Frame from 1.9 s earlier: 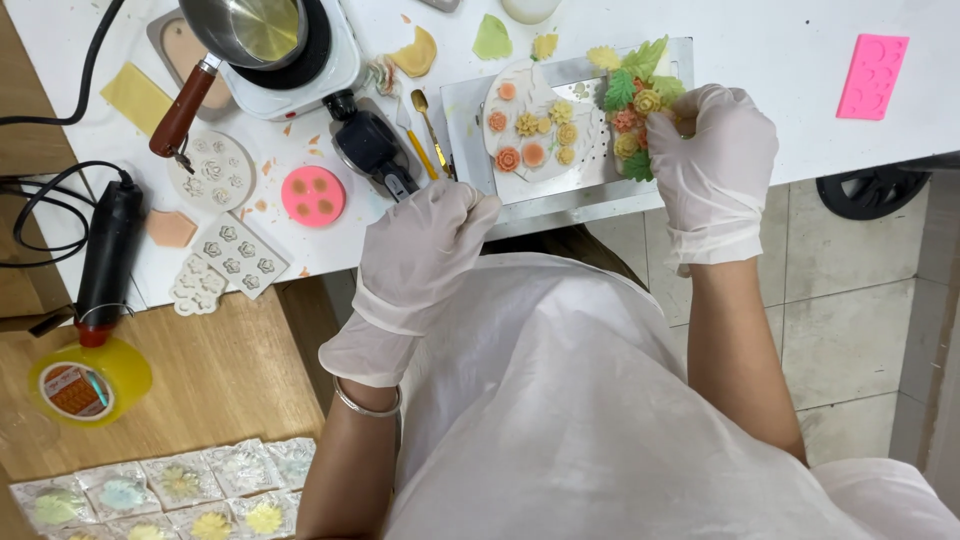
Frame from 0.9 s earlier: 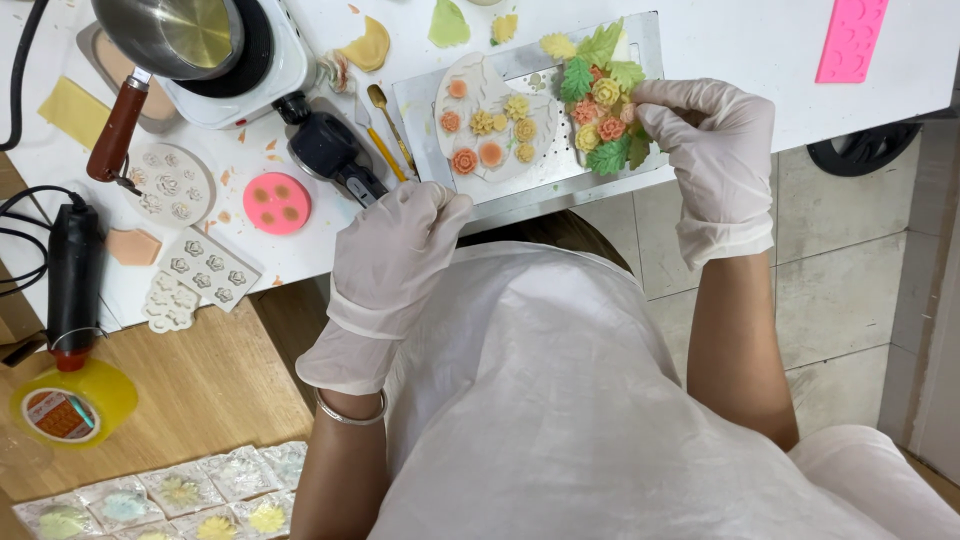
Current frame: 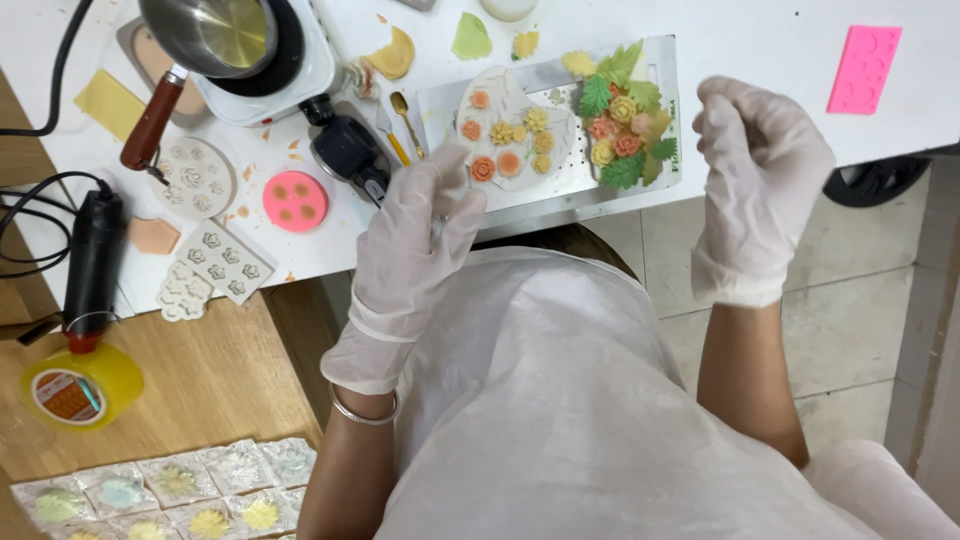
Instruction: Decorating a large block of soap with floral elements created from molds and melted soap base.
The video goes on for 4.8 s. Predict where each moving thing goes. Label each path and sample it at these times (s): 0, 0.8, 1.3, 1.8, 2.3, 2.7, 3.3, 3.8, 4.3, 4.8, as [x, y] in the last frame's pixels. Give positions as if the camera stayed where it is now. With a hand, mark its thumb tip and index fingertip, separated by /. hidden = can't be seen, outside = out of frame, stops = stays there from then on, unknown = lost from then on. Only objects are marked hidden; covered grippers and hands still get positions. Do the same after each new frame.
long gold spoon: [413, 135] [413, 135] [413, 135] [413, 135] [430, 111] [418, 113] [364, 140] [325, 172] [245, 46] [285, 35]
left hand: [484, 202]/[461, 147] [223, 281]/[223, 257] [311, 255]/[237, 224] [334, 215]/[271, 181] [296, 223]/[224, 187] [300, 213]/[254, 179] [309, 230]/[284, 180] [363, 235]/[320, 176] [215, 250]/[217, 221] [206, 269]/[204, 248]
right hand: [711, 98]/[709, 83] [383, 326]/[382, 317] [377, 241]/[377, 200] [413, 216]/[419, 204] [422, 143]/[424, 146] [430, 140]/[431, 132] [338, 158]/[354, 128] [353, 175]/[324, 156] [218, 16]/[234, 29] outside/[287, 13]

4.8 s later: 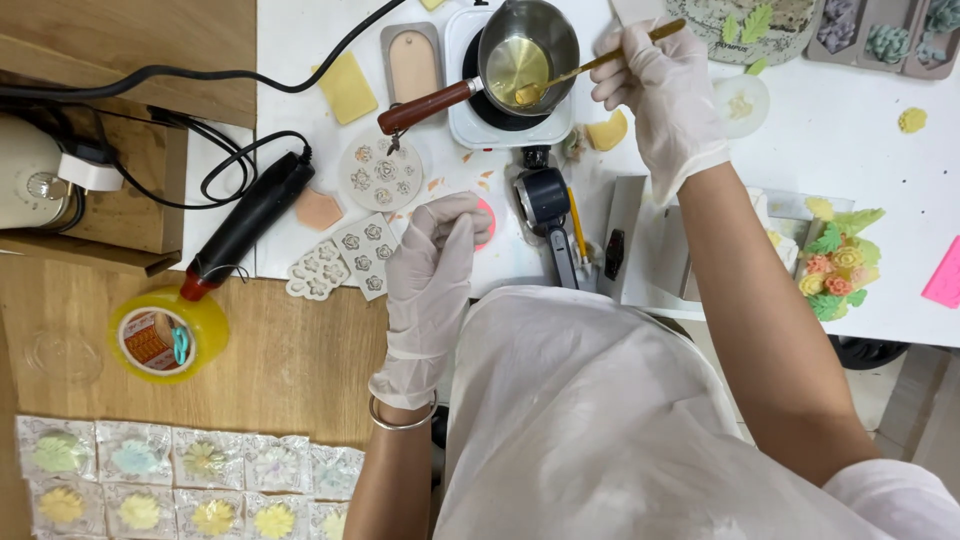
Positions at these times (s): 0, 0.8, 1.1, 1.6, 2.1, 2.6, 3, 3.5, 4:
long gold spoon: [597, 62] outside outside outside outside outside outside outside outside
left hand: [467, 226]/[471, 207] [812, 309]/[814, 268] [860, 296]/[851, 255] [875, 294]/[842, 276] [863, 286]/[852, 285] [868, 294]/[857, 282] [874, 293]/[862, 285] [871, 297]/[861, 283] [868, 306]/[864, 293]
right hand: [632, 25]/[615, 47] outside outside outside outside outside outside outside outside

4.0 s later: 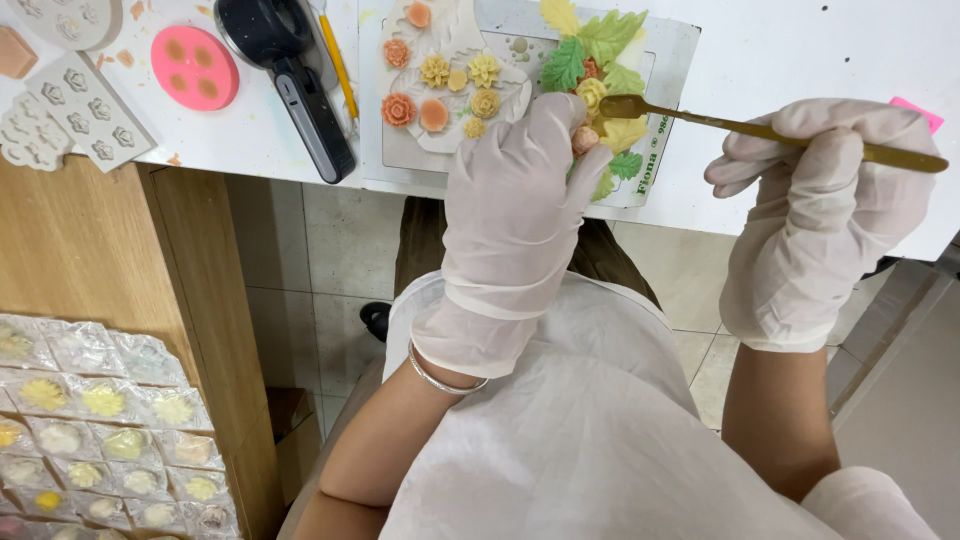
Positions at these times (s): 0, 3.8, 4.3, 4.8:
long gold spoon: [773, 133] outside [763, 25] [864, 83]
left hand: [604, 146]/[578, 122] [621, 161]/[587, 118] [674, 138]/[633, 109] [673, 153]/[630, 103]
right hand: [833, 162]/[791, 165] [896, 124]/[908, 54] unknown

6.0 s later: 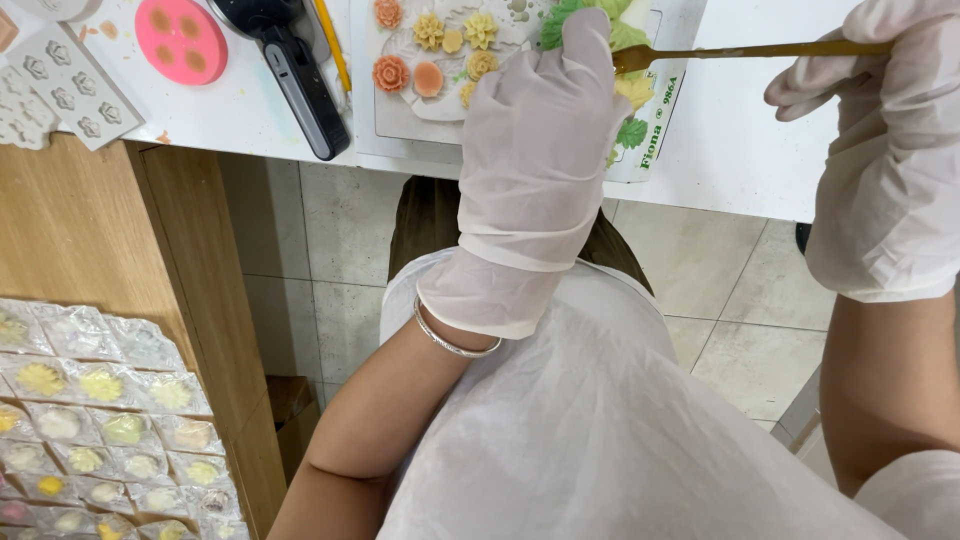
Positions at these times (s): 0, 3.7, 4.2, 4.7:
long gold spoon: [780, 50] hidden [876, 61] outside
left hand: [621, 93]/[580, 44] [612, 85]/[582, 29] [621, 113]/[570, 52] outside

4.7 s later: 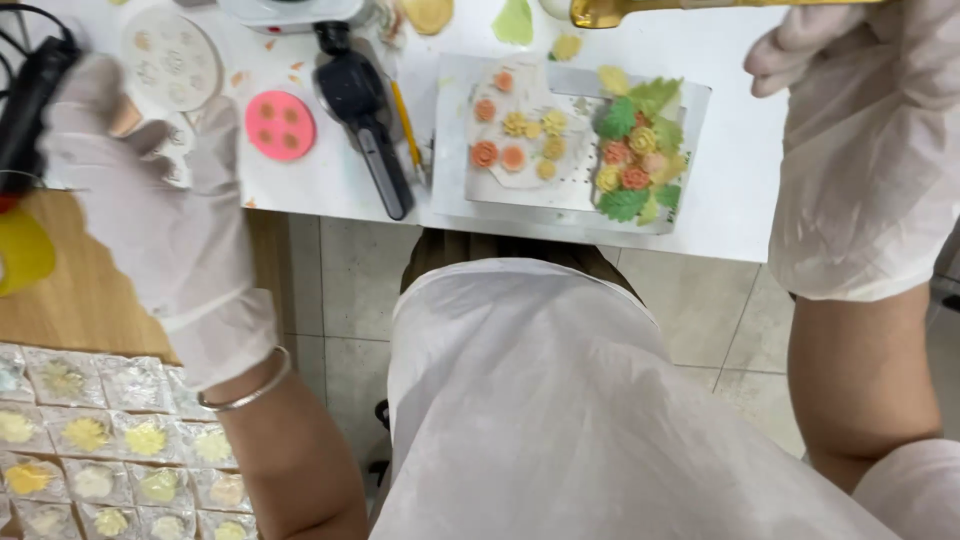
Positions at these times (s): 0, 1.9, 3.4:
long gold spoon: [720, 3] hidden [807, 232]
left hand: [248, 103]/[122, 71] [301, 55]/[280, 37] [647, 224]/[680, 188]

